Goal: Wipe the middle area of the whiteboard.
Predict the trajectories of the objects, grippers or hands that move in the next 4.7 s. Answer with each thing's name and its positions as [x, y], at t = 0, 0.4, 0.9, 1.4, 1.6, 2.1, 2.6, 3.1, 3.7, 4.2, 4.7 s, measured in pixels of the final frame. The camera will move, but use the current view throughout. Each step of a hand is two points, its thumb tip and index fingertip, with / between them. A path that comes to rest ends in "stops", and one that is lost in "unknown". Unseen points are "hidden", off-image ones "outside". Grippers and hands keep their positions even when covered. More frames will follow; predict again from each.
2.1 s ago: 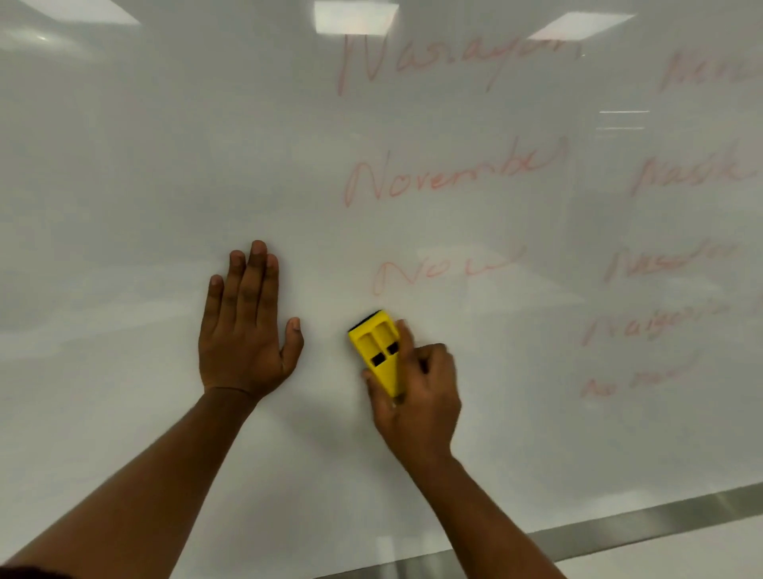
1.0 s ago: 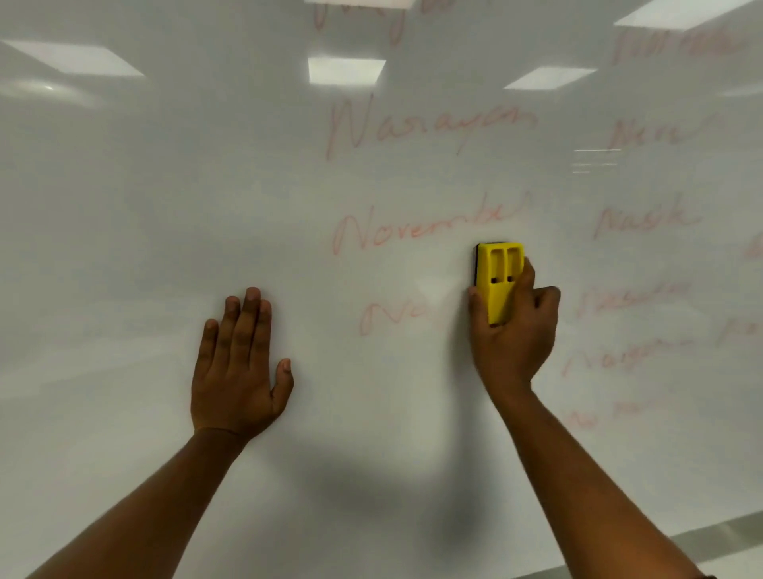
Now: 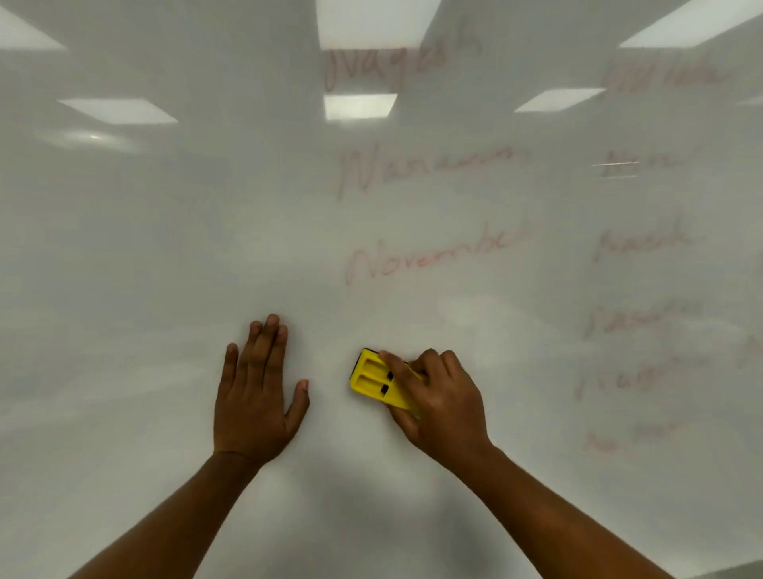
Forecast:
yellow whiteboard eraser: [386, 381] [420, 339] [503, 252] [473, 221] [370, 294] [360, 240] [486, 212] [549, 168] [388, 209] [368, 186] [385, 112]
left hand: [297, 373]/[271, 322] [277, 297]/[242, 238] [276, 297]/[243, 238] [276, 296]/[243, 238] [275, 297]/[244, 239] [274, 297]/[243, 240] [275, 298]/[244, 241] [271, 272]/[233, 209] [272, 225]/[234, 156] stops
right hand: [393, 395]/[388, 348] [417, 354]/[435, 307] [488, 265]/[528, 223] [453, 238]/[498, 197] [376, 300]/[378, 249] [360, 254]/[376, 200] [465, 225]/[512, 188] [525, 175]/[580, 150] [387, 226]/[400, 167] [367, 206]/[374, 143] [374, 144]/[401, 77]

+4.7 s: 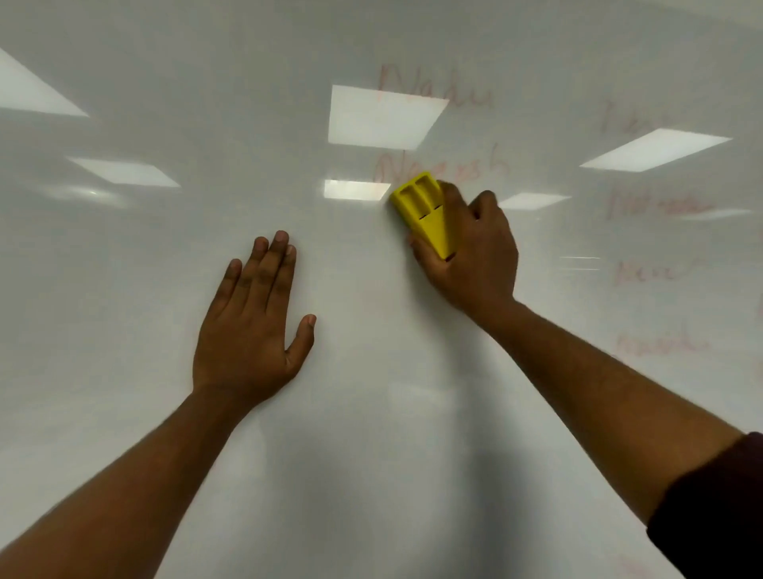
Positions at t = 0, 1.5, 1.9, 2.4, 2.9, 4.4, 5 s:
yellow whiteboard eraser: [428, 214] [464, 190] [441, 202] [427, 180] [447, 122] [410, 76] [395, 66]
left hand: [304, 310]/[281, 244] [332, 237]/[304, 170] [331, 239]/[306, 171] [332, 239]/[305, 172] [331, 240]/[306, 174] [332, 200]/[303, 129] [331, 202]/[304, 130]
right hand: [415, 240]/[444, 187] [459, 212]/[481, 160] [442, 222]/[461, 167] [425, 200]/[445, 147] [435, 144]/[473, 100] [400, 96]/[437, 52] [387, 89]/[419, 34]

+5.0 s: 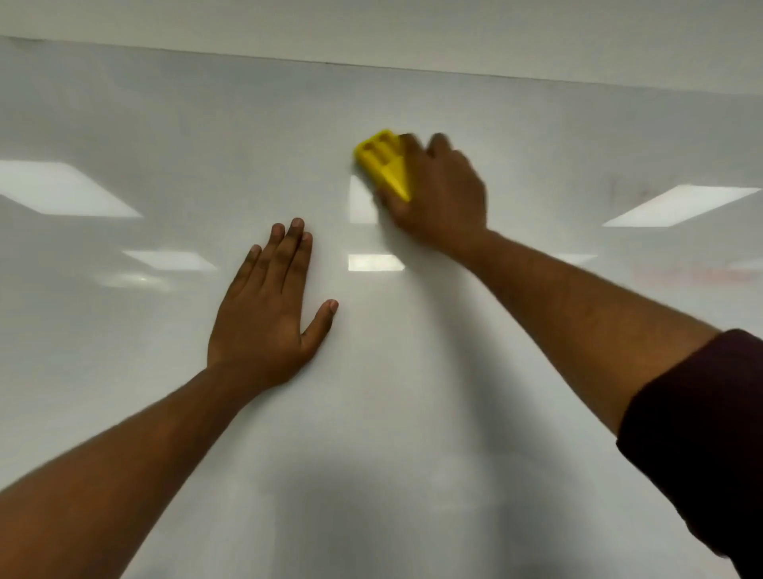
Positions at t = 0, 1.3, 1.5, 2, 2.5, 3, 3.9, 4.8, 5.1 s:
yellow whiteboard eraser: [386, 167] [467, 304] [542, 282] [556, 296] [613, 295] [570, 251] [598, 204] [745, 265] [719, 286]
left hand: [327, 298]/[299, 232] [324, 297]/[298, 233] [326, 298]/[299, 232] [439, 361]/[404, 293] [436, 362]/[404, 296] [532, 321]/[499, 255] [591, 302]/[557, 245] [613, 346]/[577, 286] [614, 346]/[578, 286]
right hand: [379, 188]/[408, 138] [462, 325]/[484, 270] [524, 296]/[568, 263] [542, 315]/[579, 272] [596, 306]/[642, 274] [565, 272]/[589, 226] [597, 226]/[610, 174] [740, 286]/[760, 240] [719, 305]/[739, 257]

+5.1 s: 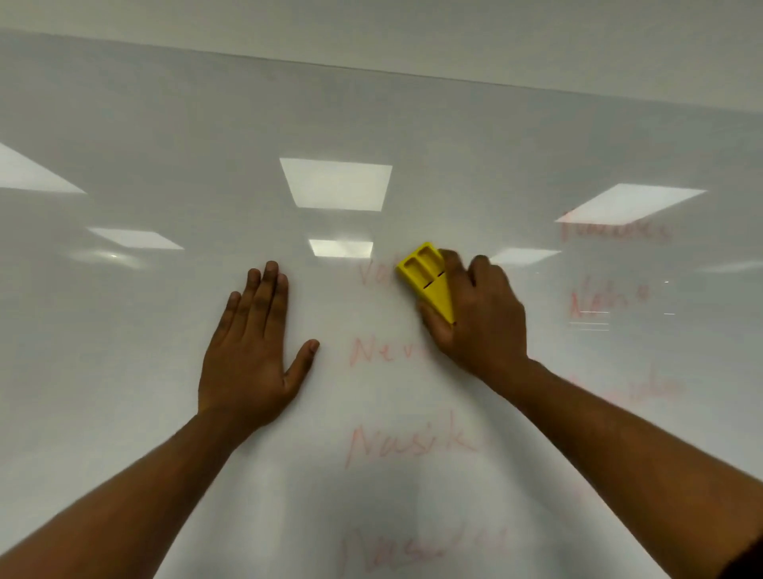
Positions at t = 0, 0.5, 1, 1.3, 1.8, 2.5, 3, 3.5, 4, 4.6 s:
yellow whiteboard eraser: [432, 282] [392, 251] [414, 218] [388, 272] [497, 296] [420, 322] [435, 291] [359, 376] [313, 478] [504, 426]
left hand: [308, 337]/[275, 275] [309, 338]/[276, 276] [308, 340]/[277, 279] [299, 358]/[276, 294] [281, 402]/[262, 336] [280, 402]/[261, 338] [281, 402]/[262, 339] [265, 441]/[250, 375] [260, 459]/[244, 392] [256, 513]/[237, 441]
right hand: [427, 301]/[454, 253] [387, 271]/[409, 221] [398, 232]/[439, 198] [378, 292]/[406, 244] [473, 304]/[521, 285] [404, 338]/[443, 298] [414, 305]/[459, 272] [351, 393]/[385, 344] [311, 494]/[333, 432] [476, 432]/[531, 410]

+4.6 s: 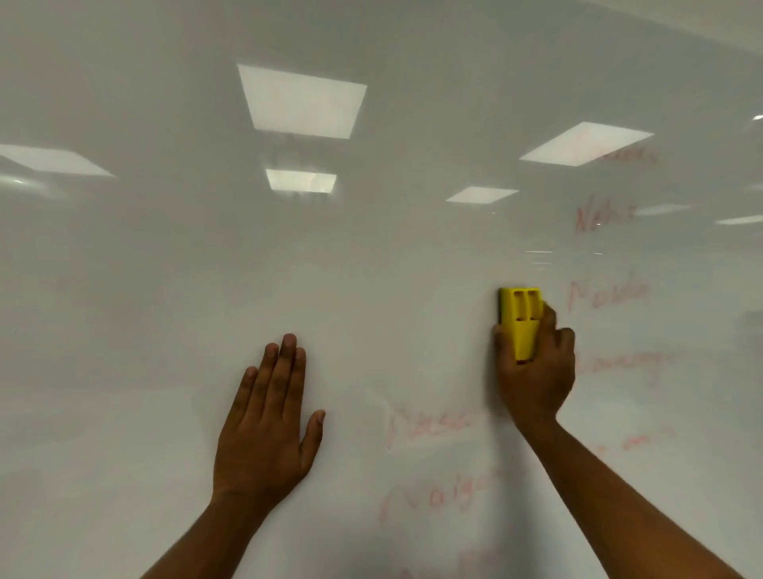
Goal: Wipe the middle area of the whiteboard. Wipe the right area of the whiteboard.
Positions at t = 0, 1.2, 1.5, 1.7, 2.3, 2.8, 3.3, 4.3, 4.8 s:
yellow whiteboard eraser: [521, 322] [489, 403] [437, 426] [484, 391] [410, 416] [384, 525] [379, 561] [467, 524] [522, 534]
left hand: [313, 403]/[289, 344] [315, 447]/[296, 390] [315, 449]/[295, 392] [316, 452]/[296, 394] [316, 452]/[295, 394] [315, 452]/[295, 396] [316, 492]/[303, 436] [325, 511]/[309, 448] [331, 542]/[308, 487]
right hand: [500, 328]/[542, 309] [484, 417]/[507, 378] [431, 440]/[463, 405] [474, 405]/[508, 373] [405, 430]/[435, 391] [386, 542]/[397, 493] [404, 572]/[395, 527] [475, 554]/[486, 498] [516, 558]/[544, 520]

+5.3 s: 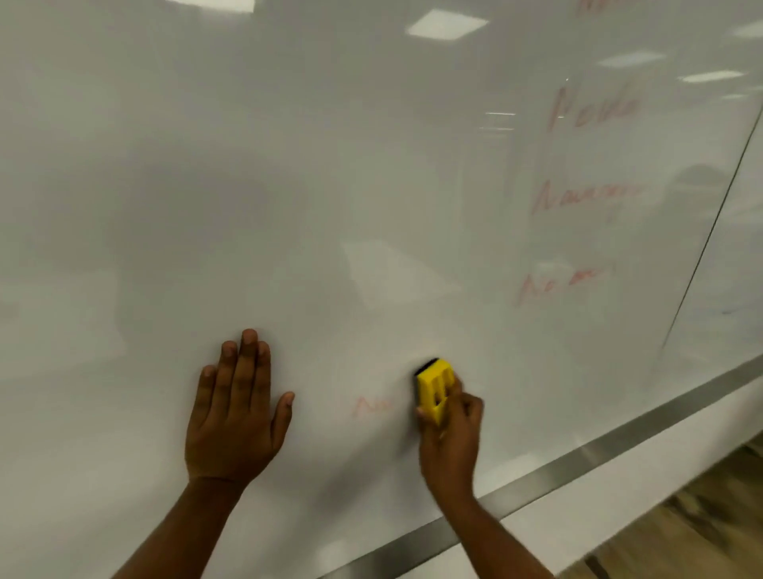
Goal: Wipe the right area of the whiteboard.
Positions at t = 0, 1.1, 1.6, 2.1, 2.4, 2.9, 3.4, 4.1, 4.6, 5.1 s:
yellow whiteboard eraser: [438, 389] [349, 392] [367, 373] [382, 449] [432, 424] [500, 311] [554, 277] [564, 280] [585, 240] [537, 281]
left hand: [281, 385]/[249, 341] [274, 386]/[252, 342] [275, 388]/[255, 343] [272, 388]/[251, 343] [274, 393]/[251, 343] [420, 305]/[406, 249] [470, 271]/[462, 220] stops
right hand: [423, 409]/[446, 384] [376, 392]/[356, 360] [393, 388]/[388, 346] [380, 479]/[386, 419] [423, 430]/[443, 389] [486, 331]/[507, 300] [544, 289]/[567, 263] [555, 294]/[573, 264] [573, 249]/[595, 227] [533, 293]/[550, 263]

